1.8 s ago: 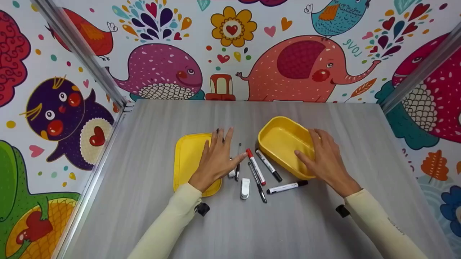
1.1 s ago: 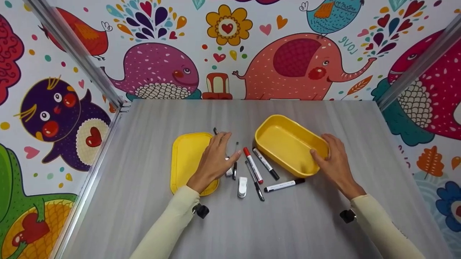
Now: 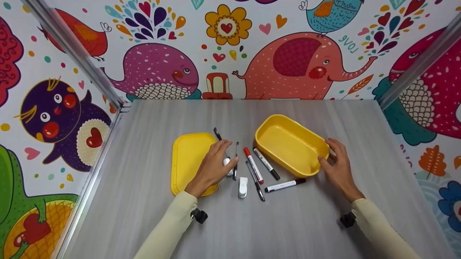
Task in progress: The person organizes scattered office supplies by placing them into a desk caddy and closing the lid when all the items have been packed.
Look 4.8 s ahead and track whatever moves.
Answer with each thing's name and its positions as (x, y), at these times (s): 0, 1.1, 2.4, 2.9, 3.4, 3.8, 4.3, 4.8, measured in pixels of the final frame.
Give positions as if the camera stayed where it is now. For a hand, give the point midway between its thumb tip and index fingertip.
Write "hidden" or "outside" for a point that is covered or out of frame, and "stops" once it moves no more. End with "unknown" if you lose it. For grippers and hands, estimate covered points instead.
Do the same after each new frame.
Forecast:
white glue stick: (228, 167) (228, 167) (228, 166) (228, 166) (228, 166) (230, 163) (237, 160) (244, 158)
left hand: (234, 154) (229, 161) (230, 169) (229, 169) (228, 170) (230, 165) (237, 163) (244, 160)

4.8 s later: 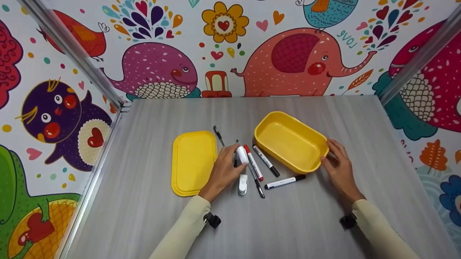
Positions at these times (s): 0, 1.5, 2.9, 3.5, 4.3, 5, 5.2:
white glue stick: (243, 155) (276, 147) (300, 150) (306, 152) (309, 156) stops
left hand: (243, 157) (277, 150) (302, 153) (309, 155) (312, 158) (313, 166) (313, 167)

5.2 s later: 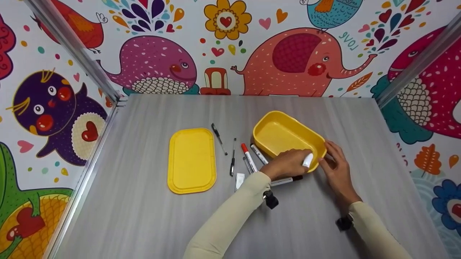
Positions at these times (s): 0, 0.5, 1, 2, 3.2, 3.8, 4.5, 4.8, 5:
white glue stick: (308, 160) (304, 167) (297, 163) stops
left hand: (310, 168) (311, 169) (312, 166) (297, 166) (251, 173) (240, 182) stops

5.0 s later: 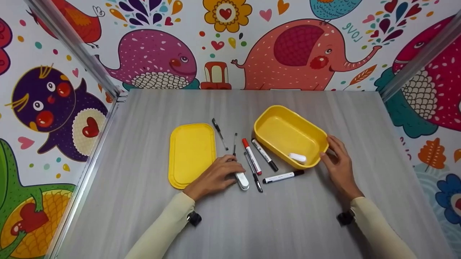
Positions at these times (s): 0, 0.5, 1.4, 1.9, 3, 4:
small white stapler: (242, 181) (242, 181) (249, 171) (253, 167) (272, 155) (284, 150)
left hand: (241, 179) (239, 183) (245, 176) (250, 170) (268, 160) (280, 156)

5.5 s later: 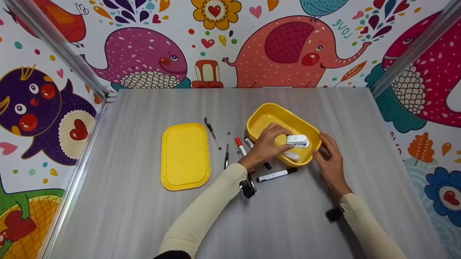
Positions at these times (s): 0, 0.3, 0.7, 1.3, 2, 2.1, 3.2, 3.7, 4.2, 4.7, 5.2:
left hand: (293, 145) (295, 144) (297, 148) (299, 149) (297, 150) (297, 151) (292, 144) (281, 140) (258, 136) (239, 139) (226, 140)

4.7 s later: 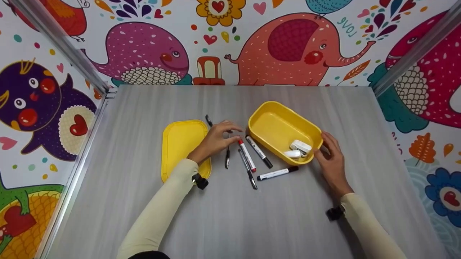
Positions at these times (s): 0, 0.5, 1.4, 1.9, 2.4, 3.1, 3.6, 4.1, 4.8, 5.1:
clear pen with black cap: (212, 126) (212, 126) (215, 133) (217, 131) (219, 131) (223, 118) (231, 118) (243, 121) (261, 128) (272, 133)
left hand: (241, 137) (228, 138) (218, 136) (218, 135) (219, 132) (222, 122) (230, 122) (242, 124) (259, 131) (269, 137)

